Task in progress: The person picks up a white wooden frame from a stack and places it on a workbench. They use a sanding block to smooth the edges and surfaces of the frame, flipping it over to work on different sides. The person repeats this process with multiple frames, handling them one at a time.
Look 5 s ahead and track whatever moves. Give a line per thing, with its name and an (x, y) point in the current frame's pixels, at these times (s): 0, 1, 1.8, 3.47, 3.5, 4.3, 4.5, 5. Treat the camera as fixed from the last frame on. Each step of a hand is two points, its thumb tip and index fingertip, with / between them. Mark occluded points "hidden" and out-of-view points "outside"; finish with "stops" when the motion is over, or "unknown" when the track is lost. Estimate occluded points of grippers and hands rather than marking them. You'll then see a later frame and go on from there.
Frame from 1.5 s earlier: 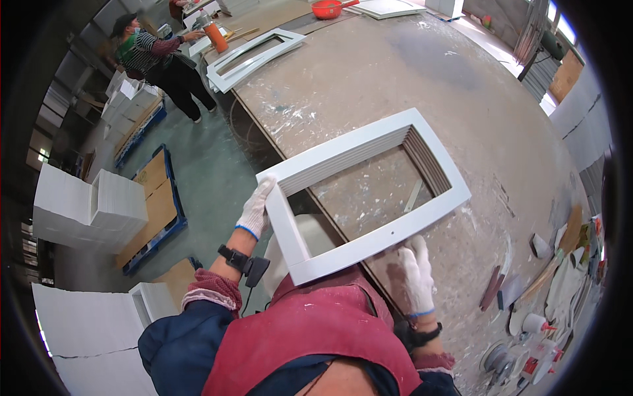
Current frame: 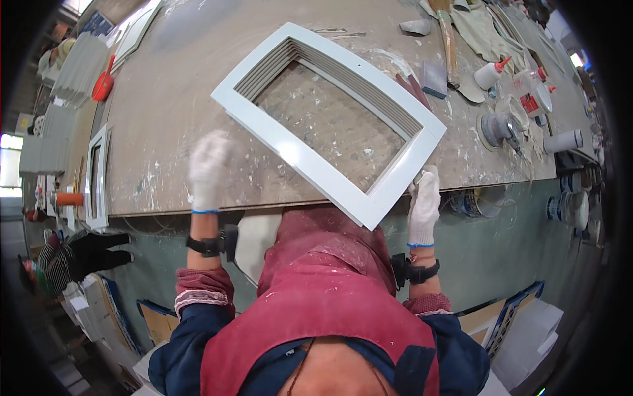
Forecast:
stack of white wooden frames: (331, 124) (302, 126) (299, 131) (330, 112) (330, 112) (311, 126) stops
folded reddish-brown sandpaper: (414, 92) (414, 92) (414, 92) (377, 61) (376, 59) hidden hidden hidden
left hand: (232, 145)/(233, 137) (189, 172)/(202, 170) (176, 178)/(177, 181) (302, 137)/(297, 92) (299, 120)/(295, 75) (296, 90)/(295, 66) stops
right hand: (424, 173)/(418, 168) (415, 96)/(400, 103) (371, 120)/(389, 100) (372, 51)/(375, 54) (376, 55)/(379, 57) (359, 95)/(363, 95) (359, 90)/(358, 85) (355, 97)/(356, 98)

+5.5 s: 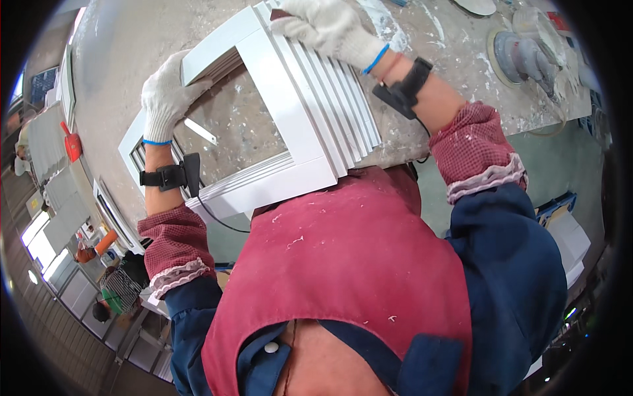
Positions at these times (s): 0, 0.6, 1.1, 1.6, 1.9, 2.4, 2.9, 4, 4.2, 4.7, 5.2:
folded reddish-brown sandpaper: (283, 15) outside (305, 0) (325, 16) (328, 34) (315, 38) outside outside (323, 70) (308, 63) (231, 24)
left hand: (205, 80)/(188, 54) (205, 84)/(190, 56) (205, 85)/(191, 57) (206, 87)/(191, 59) (207, 88)/(192, 61) stops
right hand: (274, 44)/(268, 32) (283, 4)/outside (281, 5)/outside (322, 21)/(328, 21) (325, 48)/(333, 36) (324, 53)/(329, 44) (303, 14)/(306, 5) (297, 11)/(302, 6) (312, 79)/(308, 66) (291, 65)/(303, 62) (250, 47)/(246, 44)

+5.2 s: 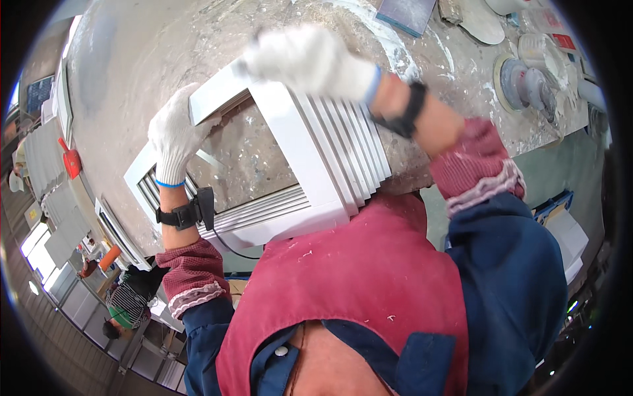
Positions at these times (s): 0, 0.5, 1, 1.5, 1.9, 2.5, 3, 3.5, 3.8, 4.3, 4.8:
stack of white wooden frames: (257, 144) (258, 148) (249, 138) (257, 132) (254, 129) (253, 134) (254, 134) (256, 136) (256, 137) (254, 139) (255, 142)
folded reddish-brown sandpaper: (247, 54) (268, 77) (318, 152) (341, 190) (338, 178) (325, 204) (325, 166) (355, 160) (334, 119) (364, 179) (361, 127)
left hand: (215, 118)/(200, 89) (216, 110)/(198, 82) (211, 104)/(189, 76) (213, 101)/(193, 80) (212, 99)/(193, 76) (212, 101)/(190, 80) (210, 101)/(188, 83) (210, 103)/(190, 80) stops
right hand: (267, 81)/(262, 77) (286, 115)/(282, 107) (330, 183)/(316, 178) (335, 201)/(319, 190) (322, 203)/(313, 187) (316, 224)/(307, 219) (328, 203)/(319, 187) (344, 167)/(336, 145) (337, 149)/(330, 125) (355, 200)/(349, 187) (362, 151)/(360, 131)

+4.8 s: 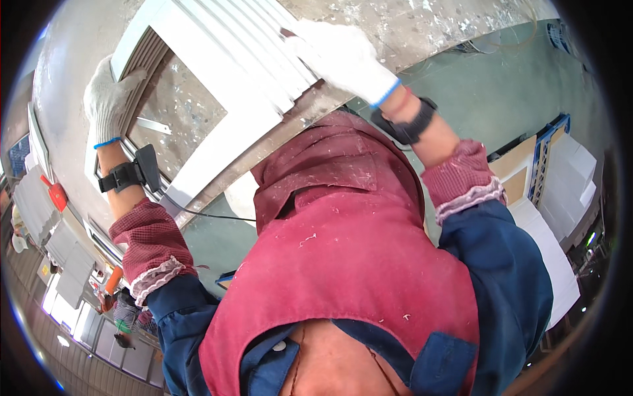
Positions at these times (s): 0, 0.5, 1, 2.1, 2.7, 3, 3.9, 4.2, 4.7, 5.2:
stack of white wooden frames: (196, 99) (198, 97) (191, 99) (199, 92) (196, 87) (191, 92) (193, 91) (186, 94) (183, 100) (180, 112)
folded reddish-brown sandpaper: (288, 34) (278, 17) (309, 31) (292, 96) (175, 16) (240, 74) (262, 28) (268, 17) outside outside
left hand: (142, 70)/(123, 57) (142, 68)/(123, 55) (139, 73)/(120, 65) (141, 70)/(122, 58) (141, 71)/(123, 60) (142, 71)/(123, 58) (146, 68)/(125, 55) (146, 69)/(127, 58) (101, 138)/(78, 138) (121, 187)/(130, 177)
right hand: (296, 57)/(291, 42) (279, 36)/(278, 23) outside (307, 111)/(286, 103) (191, 21)/(176, 20) (249, 86)/(230, 86) outside (271, 23)/(264, 15) outside outside

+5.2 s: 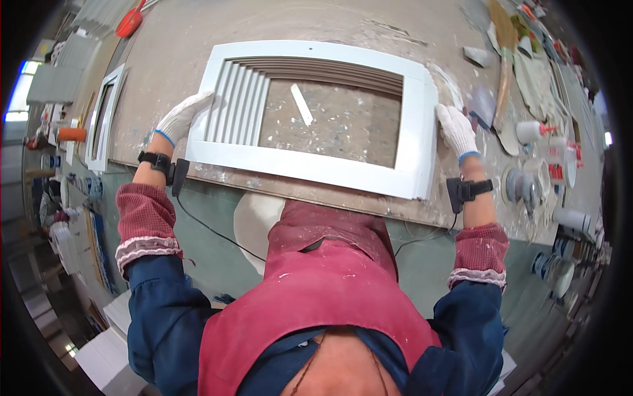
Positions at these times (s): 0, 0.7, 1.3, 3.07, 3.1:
stack of white wooden frames: (316, 119) (336, 126) (334, 90) (319, 156) (318, 154)
left hand: (211, 96)/(218, 99) (260, 86)/(260, 91) (229, 74)/(225, 70) (181, 118)/(191, 105) (181, 109)/(195, 98)
right hand: (440, 113)/(439, 112) (460, 116)/(452, 119) (492, 99)/(483, 94) (452, 157)/(449, 144) (454, 149)/(451, 138)

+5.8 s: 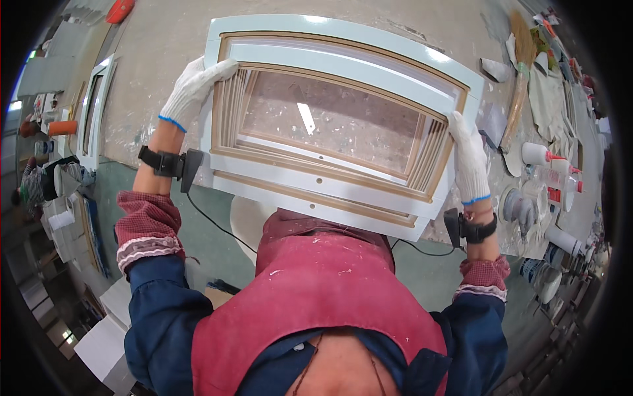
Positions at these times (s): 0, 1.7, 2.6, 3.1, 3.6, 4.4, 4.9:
stack of white wooden frames: (331, 139) (323, 211) (339, 133) (329, 125) (339, 130) (315, 130) (314, 131)
left hand: (231, 63)/(230, 67) (175, 185)/(167, 176) (233, 86)/(240, 83) (228, 85)/(223, 101) (211, 78)/(203, 86) (174, 103)/(182, 103) (174, 106)/(184, 105)
right hand: (453, 117)/(452, 108) (442, 236)/(454, 226) (448, 152)/(439, 144) (480, 139)/(470, 144) (441, 199)/(444, 169) (405, 197)/(437, 159) (397, 191)/(432, 156)

